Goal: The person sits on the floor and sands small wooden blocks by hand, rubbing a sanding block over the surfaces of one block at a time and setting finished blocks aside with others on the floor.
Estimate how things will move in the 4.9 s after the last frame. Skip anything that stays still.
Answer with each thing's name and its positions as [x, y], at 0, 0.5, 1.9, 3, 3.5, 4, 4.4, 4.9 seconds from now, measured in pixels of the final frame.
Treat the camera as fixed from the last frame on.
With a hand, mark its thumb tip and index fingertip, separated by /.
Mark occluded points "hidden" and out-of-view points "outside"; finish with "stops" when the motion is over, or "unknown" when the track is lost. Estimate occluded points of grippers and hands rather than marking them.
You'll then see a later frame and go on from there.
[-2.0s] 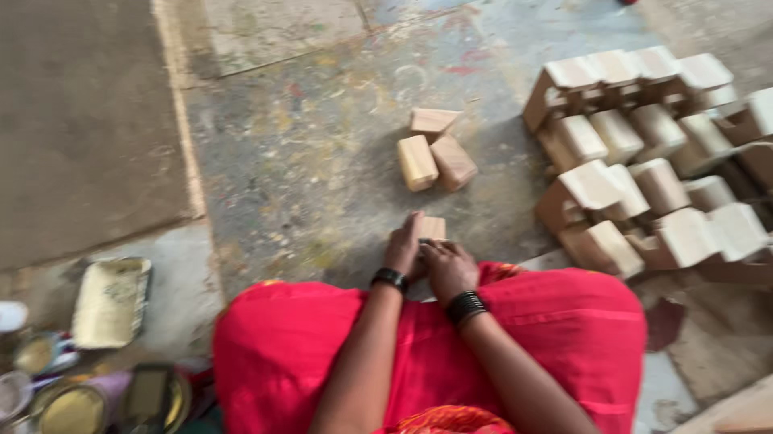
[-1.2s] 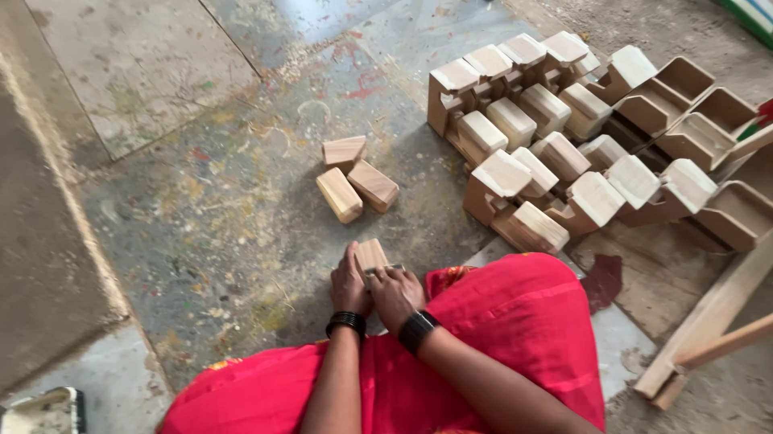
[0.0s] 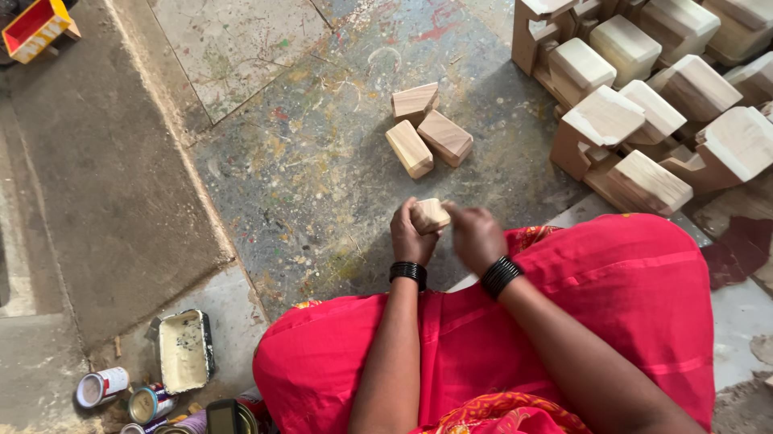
dark piece of sandpaper: [460, 203] [431, 212] hidden hidden [430, 222] [445, 210] [457, 201] [436, 214]
left hand: [439, 228]/[415, 201] [438, 223]/[424, 206] [435, 221]/[420, 205] [434, 221]/[427, 204] [439, 226]/[425, 208] [435, 227]/[422, 207] [446, 230]/[413, 205] [446, 219]/[419, 219]
right hand: [460, 222]/[448, 207] [443, 231]/[432, 212] [441, 227]/[431, 213] [457, 217]/[446, 204] [444, 231]/[434, 213] [443, 228]/[443, 220] [463, 209]/[457, 196] [448, 231]/[439, 209]

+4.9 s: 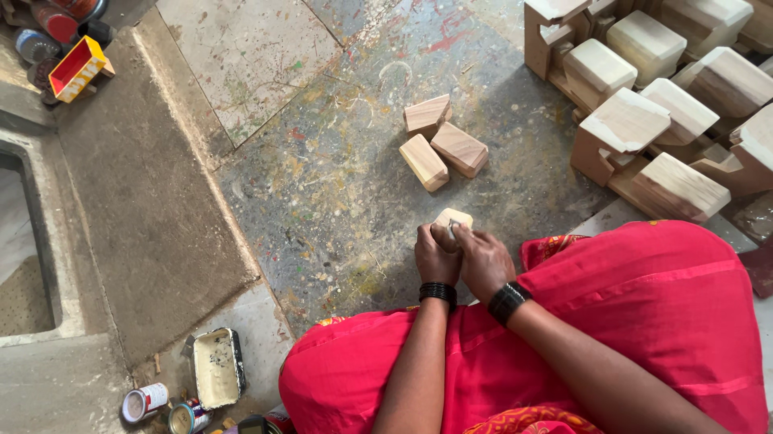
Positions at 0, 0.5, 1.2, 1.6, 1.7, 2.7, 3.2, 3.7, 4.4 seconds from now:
dark piece of sandpaper: [454, 225] [464, 219] [453, 230] [448, 224] [449, 216] [482, 212] [444, 235] [458, 218] [448, 238]
left hand: [465, 230]/[438, 230] [470, 239]/[436, 227] [447, 240]/[434, 212] [449, 233]/[440, 212] [450, 233]/[441, 212] [461, 240]/[433, 217] [460, 228]/[430, 211] [460, 235]/[429, 214] [460, 236]/[407, 202]
right hand: [468, 243]/[457, 220] [474, 234]/[464, 219] [469, 246]/[453, 227] [462, 246]/[449, 226] [461, 244]/[449, 224] [487, 212]/[484, 196] [467, 250]/[450, 228] [464, 240]/[453, 223] [463, 245]/[447, 239]

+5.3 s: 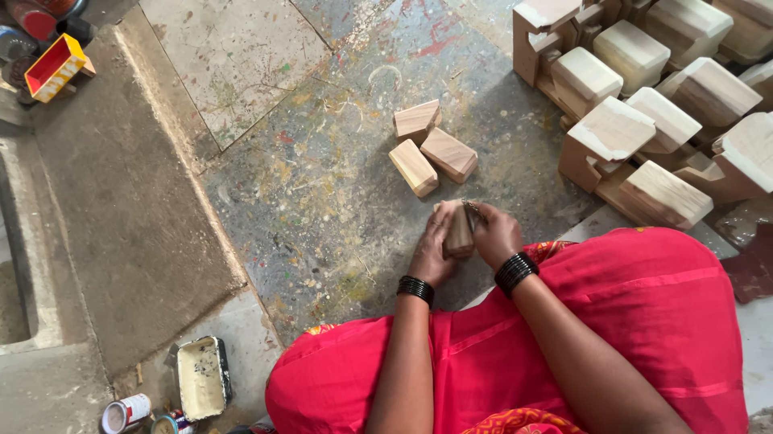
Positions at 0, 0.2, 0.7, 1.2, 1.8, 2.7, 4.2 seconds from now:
light wooden block: [457, 230] [454, 225] [454, 223] [451, 227] [458, 227] [516, 159] [513, 163]
light wooden block: [449, 154] [449, 154] [449, 154] [449, 154] [449, 154] [456, 155] [434, 228]
dark piece of sandpaper: [471, 213] [466, 235] [464, 224] [464, 206] [480, 201] [512, 192] [455, 235]
left hand: [462, 249]/[452, 204] [464, 257]/[426, 208] [471, 250]/[436, 209] [467, 253]/[439, 214] [473, 251]/[435, 220] [466, 169]/[434, 134] [436, 238]/[416, 205]
right hand: [479, 217]/[474, 204] [477, 255]/[464, 243] [467, 240]/[456, 223] [457, 254]/[451, 223] [480, 256]/[482, 254] [521, 199]/[509, 193] [443, 258]/[432, 239]

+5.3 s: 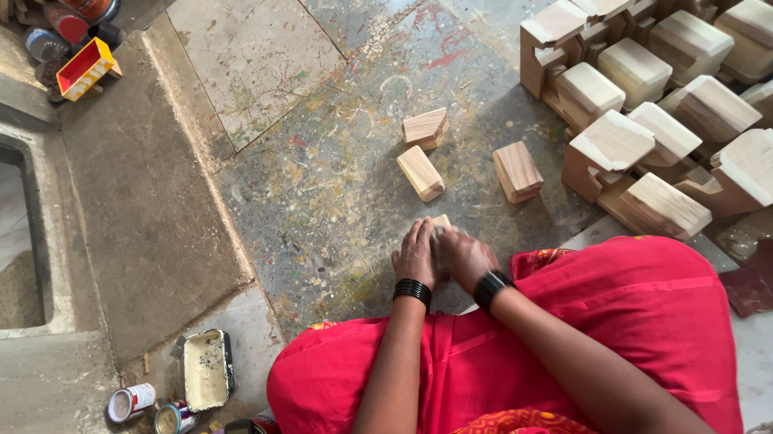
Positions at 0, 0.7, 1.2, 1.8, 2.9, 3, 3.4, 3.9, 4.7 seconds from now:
light wooden block: [440, 231] [441, 232] [438, 234] [447, 241] [428, 248] [433, 239] [428, 248] [433, 246] [441, 242]
dark piece of sandpaper: [438, 240] [443, 242] [442, 244] hidden [434, 231] [421, 242] [435, 232] [451, 223] [477, 210]
left hand: [431, 252]/[425, 216] [444, 264]/[426, 216] [447, 265]/[425, 218] [452, 257]/[431, 222] [442, 255]/[418, 234] [439, 247]/[418, 233] [442, 256]/[419, 236] [442, 253]/[420, 233] [454, 260]/[420, 219]
right hand: [453, 250]/[445, 240] [451, 260]/[447, 245] [451, 256]/[447, 236] [478, 230]/[472, 217] [435, 249]/[431, 233] [434, 246]/[428, 235] [439, 251]/[433, 239] [443, 258]/[436, 245] [479, 212]/[477, 201]

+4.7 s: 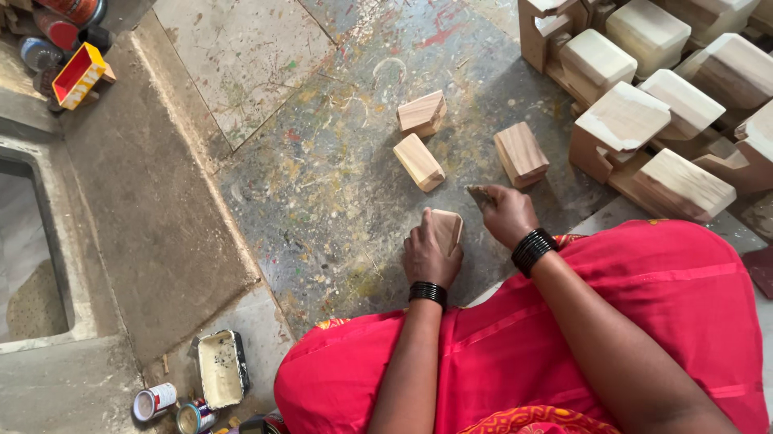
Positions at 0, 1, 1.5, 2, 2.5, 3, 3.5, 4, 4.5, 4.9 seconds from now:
light wooden block: [444, 231] [431, 224] [431, 233] [436, 226] [428, 236] [431, 229] [430, 231] [428, 234] [433, 222] [430, 235]
dark piece of sandpaper: [481, 197] [430, 239] [426, 219] [425, 237] [431, 214] [434, 249] [436, 240] [442, 215] [434, 233] [446, 212]
left hand: [459, 249]/[422, 209] [406, 214]/[418, 206] [412, 217]/[424, 209] [410, 218]/[424, 210] [410, 218]/[421, 209] [405, 214]/[419, 206] [407, 211]/[420, 203] [406, 212]/[419, 204] stops
right hand: [482, 198]/[480, 187] [444, 250]/[429, 233] [442, 244]/[430, 229] [438, 252]/[422, 233] [438, 247]/[426, 226] [444, 262]/[427, 239] [449, 258]/[431, 237] [452, 248]/[436, 226] [439, 244]/[429, 220] [449, 237]/[437, 214]

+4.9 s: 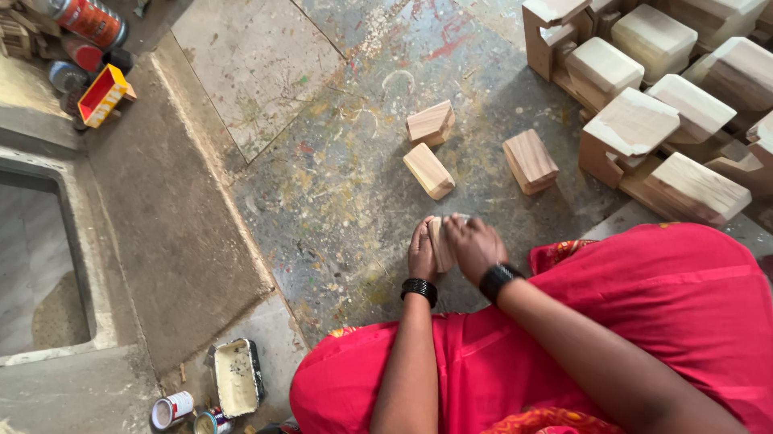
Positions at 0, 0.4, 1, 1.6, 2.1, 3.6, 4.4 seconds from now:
light wooden block: [441, 242] [452, 235] [451, 237] [458, 228] [461, 239] [468, 236] [465, 234]
dark piece of sandpaper: [457, 219] [454, 239] [455, 222] [457, 243] [499, 202] [480, 208] [481, 212]
left hand: [422, 223]/[435, 214] [441, 222]/[446, 212] [444, 226]/[440, 207] [445, 222]/[440, 206] [463, 260]/[432, 222] [485, 265]/[456, 241] [480, 265]/[456, 238]
right hand: [460, 245]/[448, 222] [468, 262]/[455, 235] [472, 243]/[459, 222] [476, 254]/[459, 237] [498, 200]/[494, 187] [486, 236]/[474, 217] [479, 233]/[475, 212]

